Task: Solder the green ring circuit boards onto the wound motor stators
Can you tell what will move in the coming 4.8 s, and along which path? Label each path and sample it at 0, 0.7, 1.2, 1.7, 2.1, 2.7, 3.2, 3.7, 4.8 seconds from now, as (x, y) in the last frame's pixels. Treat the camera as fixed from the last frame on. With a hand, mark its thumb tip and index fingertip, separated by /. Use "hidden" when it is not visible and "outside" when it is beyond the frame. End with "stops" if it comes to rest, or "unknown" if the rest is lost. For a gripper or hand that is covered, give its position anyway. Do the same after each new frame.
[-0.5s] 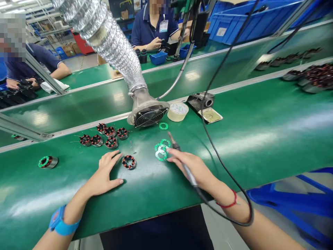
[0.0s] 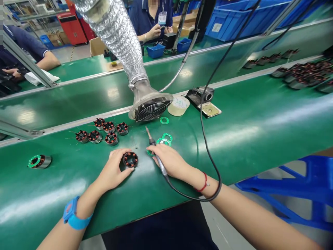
soldering iron: (158, 157) (186, 171) (184, 172) (183, 173) (181, 176) (165, 172) (167, 170) (162, 163) (167, 163)
copper-wound motor stator: (131, 160) (136, 160) (135, 159) (135, 158) (135, 158) (136, 158) (135, 159) (140, 167) (147, 160)
green ring circuit board: (151, 151) (148, 152) (148, 152) (148, 152) (148, 152) (148, 153) (148, 153) (148, 168) (156, 159)
left hand: (132, 166)/(132, 151) (138, 165)/(141, 152) (135, 163)/(142, 152) (135, 163)/(142, 151) (134, 162)/(141, 152) (133, 162)/(142, 153) (139, 165)/(137, 151) (144, 173)/(145, 158) (125, 168)/(123, 155)
right hand: (155, 156)/(147, 151) (171, 165)/(169, 162) (168, 166)/(166, 163) (168, 167)/(165, 163) (167, 169)/(163, 165) (157, 167)/(151, 160) (157, 165)/(154, 155) (149, 163)/(146, 150) (151, 163)/(153, 148)

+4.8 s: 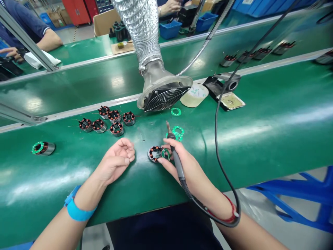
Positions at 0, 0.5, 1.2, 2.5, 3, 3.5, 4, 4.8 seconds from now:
soldering iron: (176, 158) (178, 155) (164, 157) (176, 160) (164, 154) (170, 166) (195, 166) (167, 156)
green ring circuit board: (165, 153) (167, 153) (154, 150) stops
left hand: (131, 162)/(129, 147) (139, 157)/(140, 152) (147, 156)/(152, 145) (159, 158)/(159, 141) (144, 154)/(143, 158) (150, 153)/(147, 157) (147, 152)/(145, 157) (142, 153)/(144, 151)
right hand: (160, 158)/(162, 141) (161, 156)/(165, 137) (154, 154)/(154, 139) (165, 157)/(163, 143) (153, 158)/(151, 142) (161, 159)/(153, 152) (180, 164)/(176, 158) (158, 158)/(152, 141)

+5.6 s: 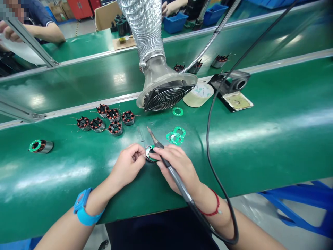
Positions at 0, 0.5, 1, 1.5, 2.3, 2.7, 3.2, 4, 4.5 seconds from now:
soldering iron: (170, 169) (195, 175) (180, 159) (170, 156) (163, 170) (168, 170) (194, 172) (171, 159) (169, 161)
left hand: (143, 156)/(144, 159) (142, 156)/(143, 159) (142, 156)/(142, 159) (142, 162)/(146, 152) (147, 154)/(147, 159) (143, 152)/(144, 158) (142, 152)/(142, 158) (154, 167)/(149, 146) (155, 162)/(157, 149)
right hand: (160, 162)/(153, 151) (182, 173)/(172, 165) (168, 158)/(167, 140) (156, 159)/(156, 139) (153, 168)/(146, 155) (158, 163)/(149, 153) (179, 170)/(170, 163) (157, 158)/(160, 141) (155, 160)/(156, 145)

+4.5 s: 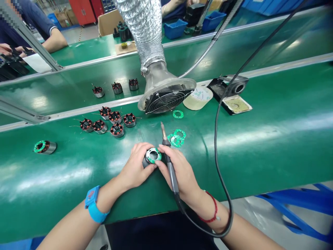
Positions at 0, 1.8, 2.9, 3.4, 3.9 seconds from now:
soldering iron: (169, 162) hidden hidden hidden (184, 141)
copper-wound motor stator: (151, 158) (52, 81) (16, 91) stops
green ring circuit board: (153, 156) hidden (11, 88) stops
bunch of wound motor stators: (117, 88) (117, 88) (109, 89) (108, 91) (99, 94)
left hand: (156, 163)/(157, 150) (73, 95)/(67, 90) (105, 92)/(103, 86) (107, 93)/(106, 86) (101, 96)/(99, 93)

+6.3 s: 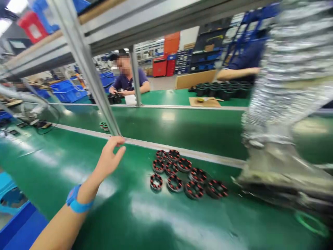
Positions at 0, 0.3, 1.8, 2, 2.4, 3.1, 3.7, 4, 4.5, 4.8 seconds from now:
copper-wound motor stator: (156, 182) (159, 183) outside outside outside outside outside outside outside outside
left hand: (123, 147)/(125, 142) (158, 194)/(159, 187) outside outside outside outside outside outside outside outside

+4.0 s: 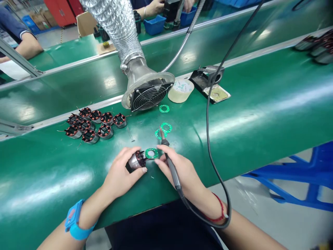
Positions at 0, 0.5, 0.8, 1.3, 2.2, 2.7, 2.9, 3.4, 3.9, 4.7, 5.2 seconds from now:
soldering iron: (171, 163) (157, 163) (162, 158) (145, 157) (160, 165) (161, 167) (153, 163) (147, 160) (156, 166) (164, 156) (157, 156)
copper-wound motor stator: (137, 160) (141, 163) (141, 161) (136, 159) (140, 164) (143, 161) (140, 162) (138, 158) (137, 156) (139, 156) (141, 152)
green ring circuit board: (151, 153) (141, 169) (147, 161) (133, 157) (141, 161) (143, 159) (138, 159) (133, 156) (132, 154) (135, 154) (136, 150)
left hand: (144, 168)/(143, 150) (143, 169)/(144, 153) (131, 166)/(140, 155) (139, 161)/(139, 154) (143, 170)/(149, 157) (144, 165)/(146, 148) (141, 170)/(136, 143) (131, 155)/(132, 159) (129, 155)/(130, 159) (129, 155)/(129, 158) (136, 158)/(134, 159)
right hand: (159, 160)/(156, 147) (144, 169)/(143, 150) (150, 165)/(148, 146) (139, 158)/(133, 145) (154, 162)/(148, 150) (152, 164)/(148, 152) (149, 166)/(138, 151) (137, 165)/(132, 150) (147, 161)/(138, 149) (154, 157)/(150, 142) (144, 157)/(141, 139)

